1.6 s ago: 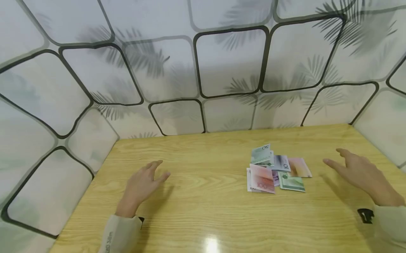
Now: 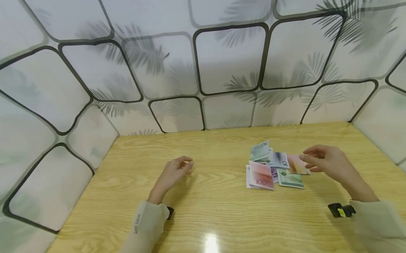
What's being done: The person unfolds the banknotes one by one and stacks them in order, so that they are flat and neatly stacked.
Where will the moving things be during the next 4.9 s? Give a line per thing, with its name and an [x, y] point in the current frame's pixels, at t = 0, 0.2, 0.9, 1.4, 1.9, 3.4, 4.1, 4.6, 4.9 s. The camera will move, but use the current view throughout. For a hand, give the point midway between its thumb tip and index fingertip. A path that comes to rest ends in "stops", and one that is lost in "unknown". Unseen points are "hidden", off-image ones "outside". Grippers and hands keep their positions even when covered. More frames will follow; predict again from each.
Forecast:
left hand: [193, 161] [197, 162] [208, 163] [213, 164] [220, 163] [236, 163] [244, 165] [245, 166] [247, 166]
right hand: [300, 155] [297, 156] [284, 161] [279, 162] [276, 163] [269, 165] [269, 169] stops

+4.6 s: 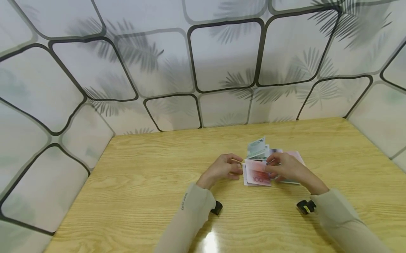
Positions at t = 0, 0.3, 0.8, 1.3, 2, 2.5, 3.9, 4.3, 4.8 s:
pink 100 banknote: [257, 173] [257, 173] [257, 175] [259, 174] [253, 165] [250, 164] [232, 168] stops
left hand: [241, 163] [244, 163] [250, 162] [247, 163] [232, 160] [226, 161] [207, 169] [205, 167] [203, 167]
right hand: [265, 166] [264, 165] [259, 162] [266, 163] [270, 161] [267, 158] [255, 162] stops

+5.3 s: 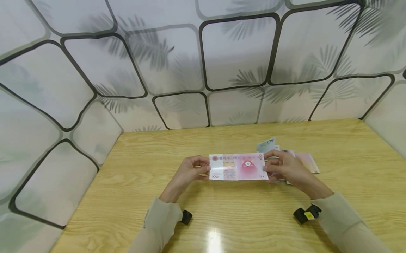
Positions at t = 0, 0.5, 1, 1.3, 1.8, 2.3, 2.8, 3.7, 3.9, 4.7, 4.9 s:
pink 100 banknote: [238, 167] [235, 164] [236, 172] [237, 180] [234, 181] [249, 180] stops
left hand: [210, 166] [208, 164] [209, 168] [210, 173] [211, 174] [216, 166] [233, 154] [247, 148] [250, 147] [255, 148] [255, 149]
right hand: [261, 163] [261, 164] [260, 170] [257, 176] [256, 183] [276, 161] [289, 151] [284, 146] [283, 145] [280, 143] [277, 143]

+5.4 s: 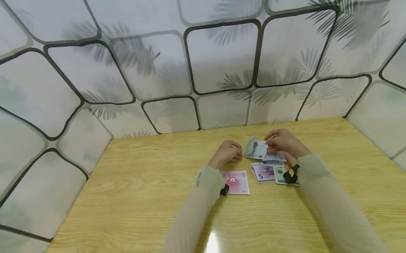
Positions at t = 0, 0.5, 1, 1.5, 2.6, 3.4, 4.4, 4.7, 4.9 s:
teal 50 banknote: [256, 148] [252, 138] [244, 130] [239, 137] [233, 138] [230, 143] [229, 151] [227, 154] [226, 154]
left hand: [242, 149] [244, 150] [246, 141] [236, 147] [210, 137] [207, 141] [205, 152] [203, 153] [202, 154]
right hand: [265, 141] [262, 135] [255, 132] [249, 129] [254, 133] [252, 138] [250, 147] [249, 150] [248, 150]

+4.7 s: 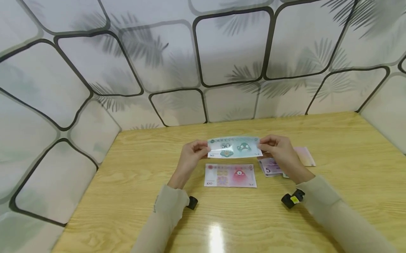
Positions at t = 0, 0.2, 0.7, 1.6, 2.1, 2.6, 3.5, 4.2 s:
teal 50 banknote: [235, 148] [234, 148] [235, 153] [234, 165] [232, 163] [232, 166] [230, 170] [230, 171]
left hand: [210, 147] [209, 147] [210, 151] [210, 161] [208, 160] [208, 163] stops
right hand: [257, 144] [256, 144] [258, 150] [258, 162] [256, 161] [256, 163] [254, 168] [254, 167]

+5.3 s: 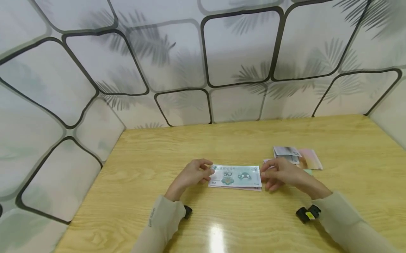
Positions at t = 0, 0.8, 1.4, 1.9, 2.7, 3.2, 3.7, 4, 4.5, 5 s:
left hand: [213, 168] [212, 163] [229, 154] [240, 153] [261, 152] [279, 155] [288, 154] [295, 157] [300, 162] [302, 163]
right hand: [260, 175] [275, 163] [299, 151] [306, 151] [319, 152] [323, 152] [324, 155] [323, 156] [321, 155] [315, 155]

